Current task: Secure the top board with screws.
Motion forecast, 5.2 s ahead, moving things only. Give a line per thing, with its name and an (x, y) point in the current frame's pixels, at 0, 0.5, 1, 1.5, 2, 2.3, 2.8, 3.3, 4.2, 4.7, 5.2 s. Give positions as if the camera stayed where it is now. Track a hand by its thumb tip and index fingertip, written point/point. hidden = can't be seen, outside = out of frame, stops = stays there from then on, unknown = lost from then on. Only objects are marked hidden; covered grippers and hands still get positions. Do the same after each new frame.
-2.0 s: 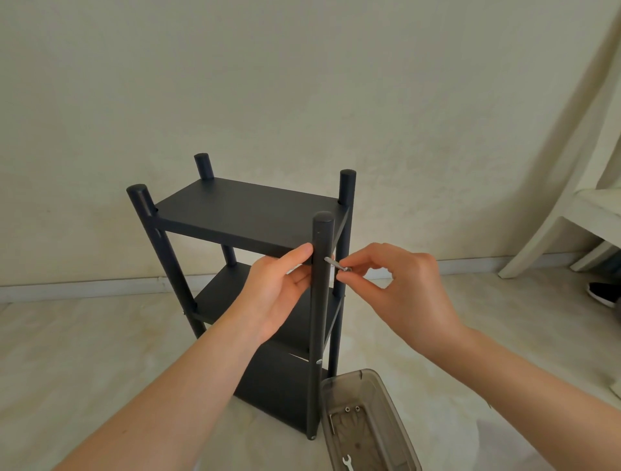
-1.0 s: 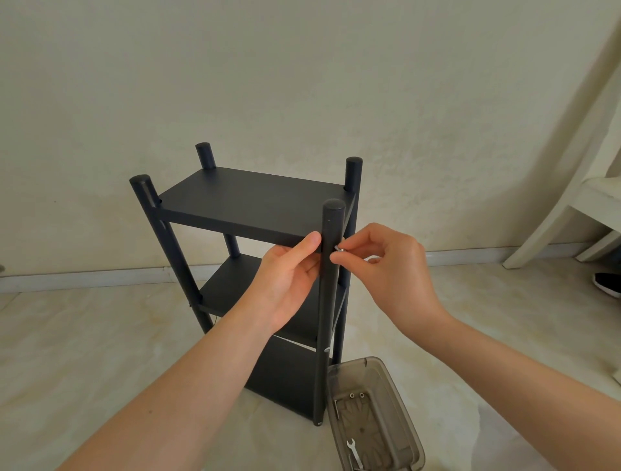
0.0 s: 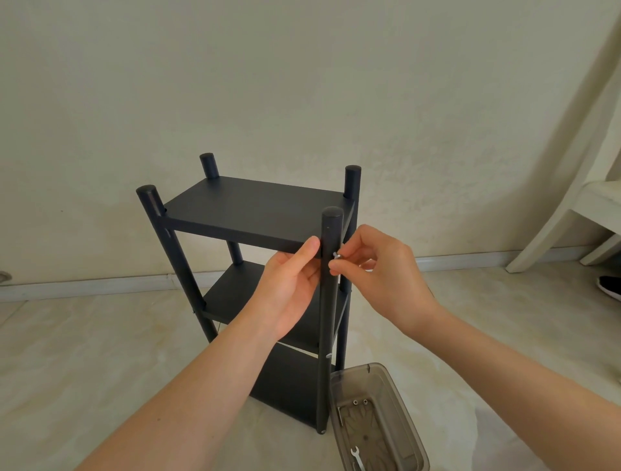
left hand: (317, 235)/(334, 228) (314, 234)/(331, 232) (318, 235)/(332, 232) (324, 246)/(337, 238) (326, 245)/(341, 237) (325, 247)/(339, 240) (326, 245)/(341, 238) (334, 243)/(343, 234) (317, 251)/(319, 242) (327, 260)/(316, 247) (326, 269)/(315, 252)
right hand: (328, 259)/(340, 258) (330, 250)/(337, 257) (331, 248)/(339, 258) (331, 253)/(343, 257) (332, 254)/(345, 259) (333, 256)/(346, 259) (340, 253)/(346, 259) (348, 242)/(355, 239) (333, 261)/(330, 222) (344, 239)/(343, 208) (364, 225)/(342, 161)

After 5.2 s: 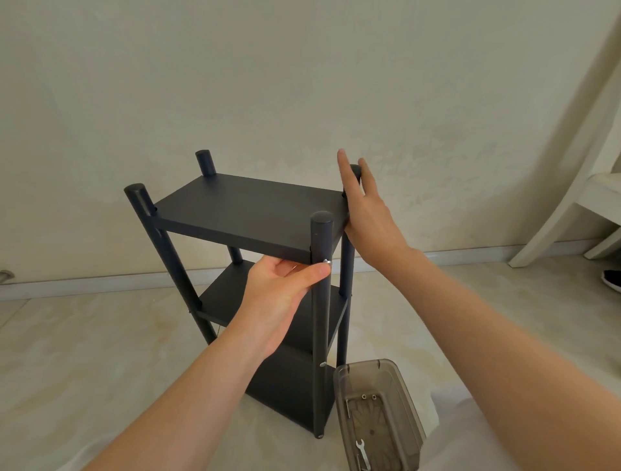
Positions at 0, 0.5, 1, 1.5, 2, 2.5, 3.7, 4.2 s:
left hand: (324, 264)/(312, 248) (322, 264)/(312, 247) (326, 262)/(315, 244) (319, 259)/(318, 241) (307, 254)/(315, 239) (311, 248)/(317, 235) (341, 258)/(331, 225) (337, 258)/(327, 238)
right hand: (363, 220)/(340, 155) (364, 222)/(345, 156) (343, 231)/(332, 215) (323, 262)/(334, 226) (326, 260)/(336, 244) (327, 257)/(336, 245) (332, 254)/(325, 221) (338, 232)/(325, 242)

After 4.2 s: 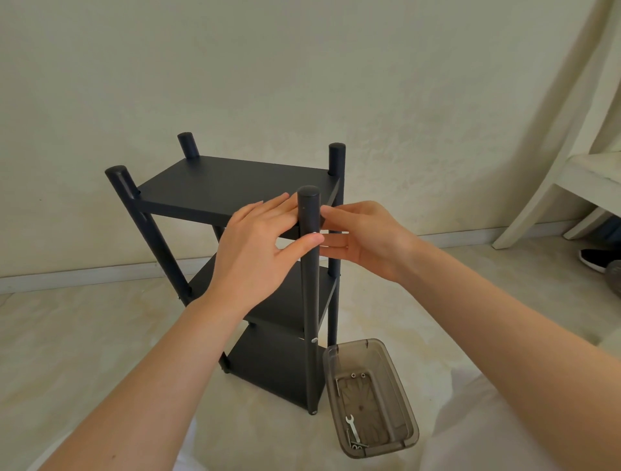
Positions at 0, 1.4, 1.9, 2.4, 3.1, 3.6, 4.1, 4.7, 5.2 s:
black three-tier shelf rack: (260, 277) (260, 277) (260, 277) (260, 277) (257, 279) (219, 283) (142, 311) (113, 353) (176, 356)
right hand: (321, 210)/(309, 222) (351, 384)/(347, 381) (354, 379)/(352, 375) (351, 381)/(351, 387) (331, 291)/(320, 296) (286, 278)/(278, 285) (189, 260)/(183, 269) (135, 275)/(134, 281) (172, 283)/(179, 293)

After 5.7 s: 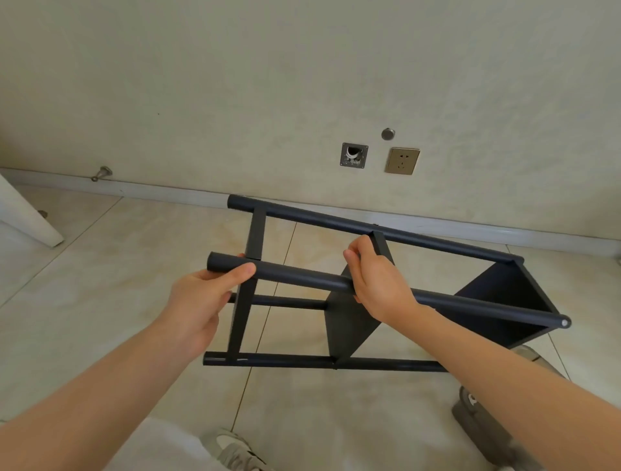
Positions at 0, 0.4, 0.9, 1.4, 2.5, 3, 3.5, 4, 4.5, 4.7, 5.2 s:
black three-tier shelf rack: (354, 306) (371, 319) (383, 313) (384, 311) (385, 320) stops
silver screw: hidden hidden hidden (281, 337) (280, 348) (279, 353) (277, 357) stops
small metal nut: hidden hidden hidden hidden hidden (304, 293) (291, 331) hidden hidden hidden hidden
left hand: (253, 266)/(244, 263) (269, 315)/(263, 312) (285, 323)/(273, 326) (284, 336)/(274, 336) (284, 346)/(281, 301) (285, 347)/(288, 302) (283, 350)/(287, 304) stops
right hand: (345, 253)/(347, 255) (351, 281)/(354, 279) (361, 291)/(364, 290) (307, 269)/(313, 269) (287, 279)/(293, 278) (303, 293)/(307, 293) (292, 332)/(291, 332) (286, 334)/(284, 338) (280, 341)/(278, 342) (282, 343)/(281, 343) (281, 345)/(279, 352)

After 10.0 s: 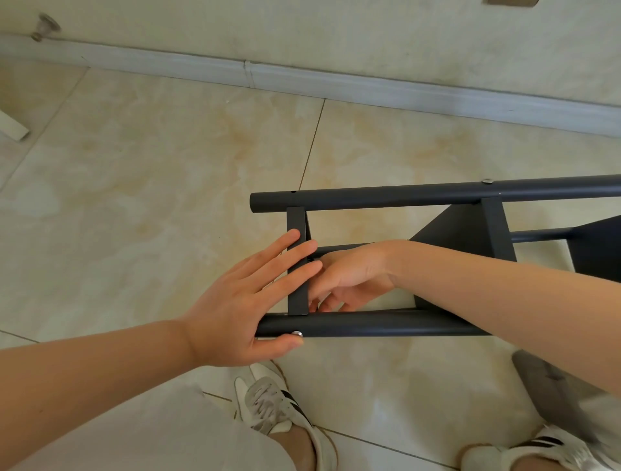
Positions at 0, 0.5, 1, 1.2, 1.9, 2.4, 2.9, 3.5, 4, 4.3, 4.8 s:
black three-tier shelf rack: (463, 272) (463, 272) (463, 272) (463, 272) (463, 272) (486, 276) (494, 277) (494, 276) (500, 243) (483, 184) (533, 47)
silver screw: (298, 334) (297, 334) (298, 333) (299, 332) (303, 321) (305, 303) hidden hidden hidden hidden hidden
left hand: (307, 323)/(314, 259) (307, 323)/(313, 258) (307, 324)/(314, 258) (307, 321)/(314, 256) (310, 313)/(318, 248) (313, 307)/(329, 226) (317, 270)/(285, 257) (334, 267)/(321, 251) (325, 125)/(299, 135) outside unknown
right hand: (297, 305)/(289, 310) (302, 303)/(305, 315) (304, 304)/(293, 310) (303, 301)/(301, 314) (308, 294)/(291, 297) (333, 283)/(332, 302) (385, 283)/(372, 270) (430, 273)/(415, 273) (461, 181)/(416, 167) (500, 44)/outside outside

